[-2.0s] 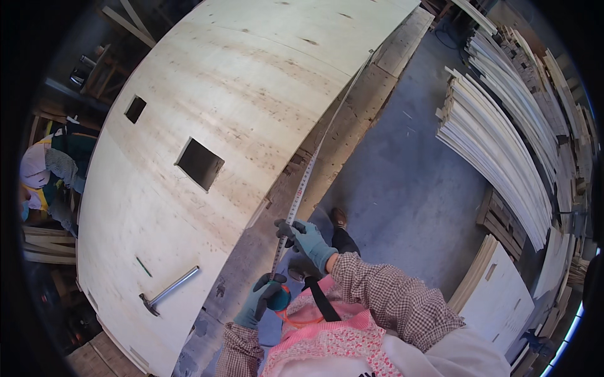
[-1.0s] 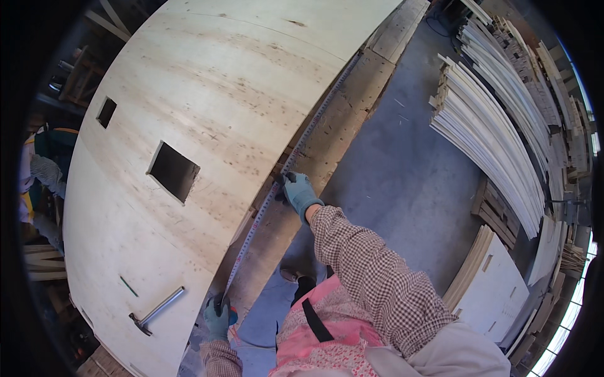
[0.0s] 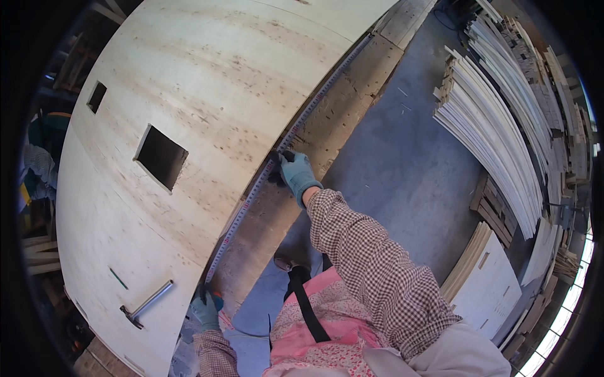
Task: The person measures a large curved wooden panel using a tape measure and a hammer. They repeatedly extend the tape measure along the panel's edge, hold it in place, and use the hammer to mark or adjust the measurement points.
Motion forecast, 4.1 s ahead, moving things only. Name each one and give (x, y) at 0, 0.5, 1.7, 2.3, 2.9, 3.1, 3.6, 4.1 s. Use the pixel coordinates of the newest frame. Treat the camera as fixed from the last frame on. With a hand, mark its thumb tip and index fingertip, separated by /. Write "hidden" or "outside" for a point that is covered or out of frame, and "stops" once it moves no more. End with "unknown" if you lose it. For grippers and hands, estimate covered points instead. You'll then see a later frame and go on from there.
steel claw hammer: (146, 303) (146, 303) (146, 303) (146, 303) (146, 303) (146, 303) (146, 307) (190, 324)
right hand: (278, 154)/(279, 157) (278, 149)/(280, 154) (281, 144)/(280, 151) (278, 144)/(282, 151) (300, 149)/(293, 154) (225, 232)/(222, 207) (168, 289)/(165, 283) (250, 334)/(250, 319)

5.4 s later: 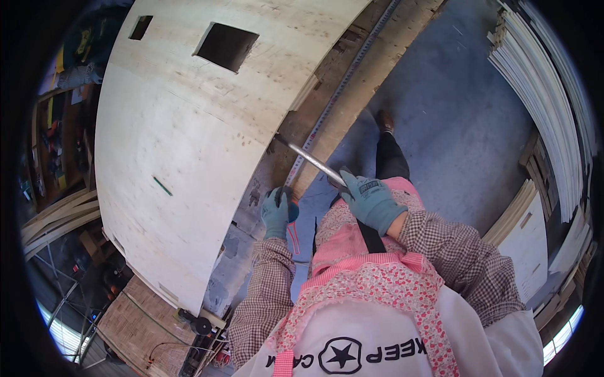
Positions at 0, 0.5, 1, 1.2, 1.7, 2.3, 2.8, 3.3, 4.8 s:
teal and orange tape measure: (292, 210) (291, 210) (291, 210) (291, 210) (291, 210) (291, 210) (292, 209) (292, 209) (298, 356)
steel claw hammer: (313, 161) (321, 153) (319, 153) (317, 159) (326, 152) (325, 152) (360, 159) (357, 128) (233, 72)
right hand: (344, 192)/(346, 174) (350, 184)/(352, 165) (347, 182)/(348, 162) (347, 186)/(347, 165) (366, 184)/(366, 166) (365, 184)/(365, 166) (405, 206)/(403, 185) (405, 176)/(403, 155) (273, 50)/(250, 39)

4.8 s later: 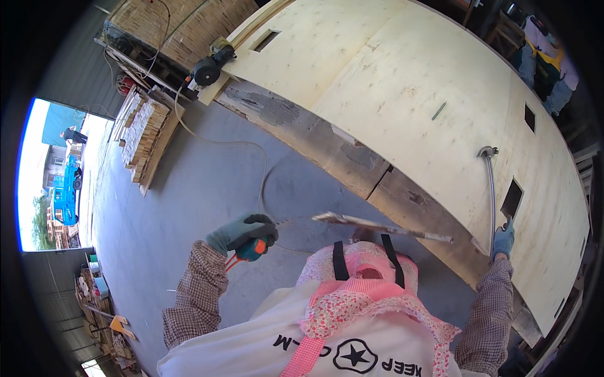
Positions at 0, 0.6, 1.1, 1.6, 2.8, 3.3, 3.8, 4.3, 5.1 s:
teal and orange tape measure: (251, 249) (398, 274) (480, 308) (496, 279) (411, 211) (399, 192) (400, 190) (399, 184) (411, 198)
left hand: (270, 228)/(272, 234) (394, 257)/(399, 239) (328, 233)/(328, 232) (266, 237)/(274, 253) (303, 126)/(306, 128) (293, 118)/(296, 121) (298, 117)/(299, 121) (293, 121)/(290, 118) (335, 140)/(337, 127)
right hand: (501, 229)/(509, 217) (391, 245)/(391, 226) (469, 321)/(471, 301) (494, 293)/(493, 271) (415, 228)/(417, 216) (402, 207)/(406, 199) (406, 207)/(411, 201) (405, 200)/(409, 192) (405, 198)/(409, 191)

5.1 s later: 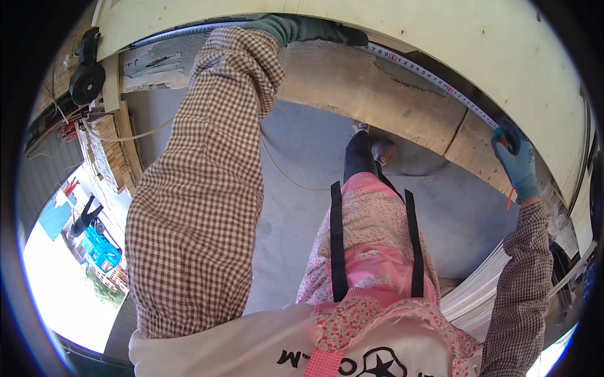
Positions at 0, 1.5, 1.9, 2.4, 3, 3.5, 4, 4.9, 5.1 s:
teal and orange tape measure: (506, 139) (490, 259) (386, 241) (182, 317) (186, 7) (192, 4) (188, 6) stops
steel claw hammer: (585, 156) (585, 156) hidden (566, 167) (259, 77) (287, 67) (295, 67) (310, 66) (309, 73)
left hand: (349, 42)/(339, 15) (446, 210)/(463, 191) (356, 204)/(374, 191) (105, 284)/(87, 231) outside stops
right hand: (498, 140)/(498, 122) (489, 273)/(494, 228) unknown

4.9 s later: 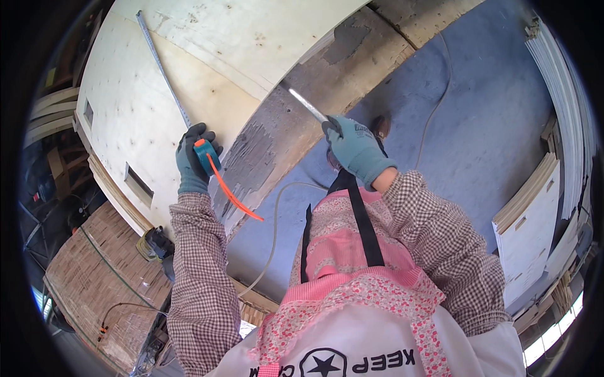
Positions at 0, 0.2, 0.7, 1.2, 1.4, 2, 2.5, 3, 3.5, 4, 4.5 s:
teal and orange tape measure: (207, 156) (206, 157) (223, 163) (316, 128) (294, 111) (295, 111) (328, 80) (333, 84) (333, 85) (351, 129) (431, 96)
steel claw hammer: (310, 107) (314, 109) (359, 16) outside stops
left hand: (194, 131)/(204, 127) (194, 132)/(203, 127) (198, 139)/(207, 134) (277, 111)/(286, 105) (257, 94)/(268, 89) (256, 93)/(267, 87) (293, 79)/(300, 70) (294, 74)/(299, 65) (295, 76)/(300, 67) (311, 127)/(313, 112) (339, 151)/(339, 142)
right hand: (327, 129)/(329, 126) (334, 132)/(335, 127) (409, 55)/(402, 48) (369, 58)/(357, 19) (338, 63)/(325, 39) (331, 47)/(315, 44) (329, 44)/(313, 44) (322, 53)/(304, 37) (326, 51)/(306, 40) (375, 77)/(356, 51) (439, 103)/(407, 88)

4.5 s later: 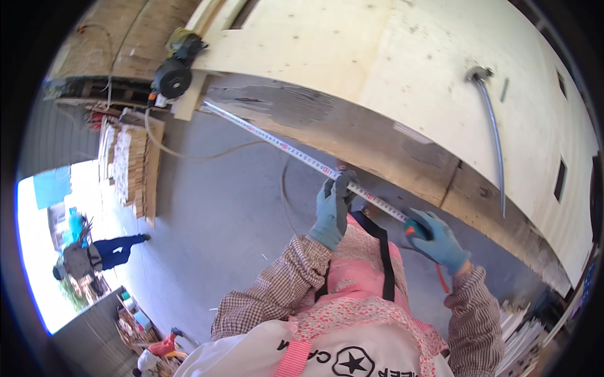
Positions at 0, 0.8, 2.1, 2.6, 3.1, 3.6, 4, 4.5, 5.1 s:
teal and orange tape measure: (416, 231) (477, 200) (475, 186) (474, 186) (473, 186) (473, 184) (473, 184) (473, 183) (455, 241)
left hand: (343, 178)/(349, 175) (347, 117)/(351, 119) (339, 106)/(343, 106) (337, 105)/(343, 106) (339, 106)/(341, 107) (337, 105)/(340, 106) (338, 106)/(340, 107) (338, 106)/(340, 107) (329, 150)/(332, 152)
right hand: (414, 239)/(413, 212) (477, 210)/(478, 190) (471, 196)/(481, 184) (470, 195)/(482, 183) (468, 194)/(479, 184) (467, 194)/(477, 182) (466, 193)/(477, 179) (466, 193)/(476, 177) (443, 248)/(451, 230)

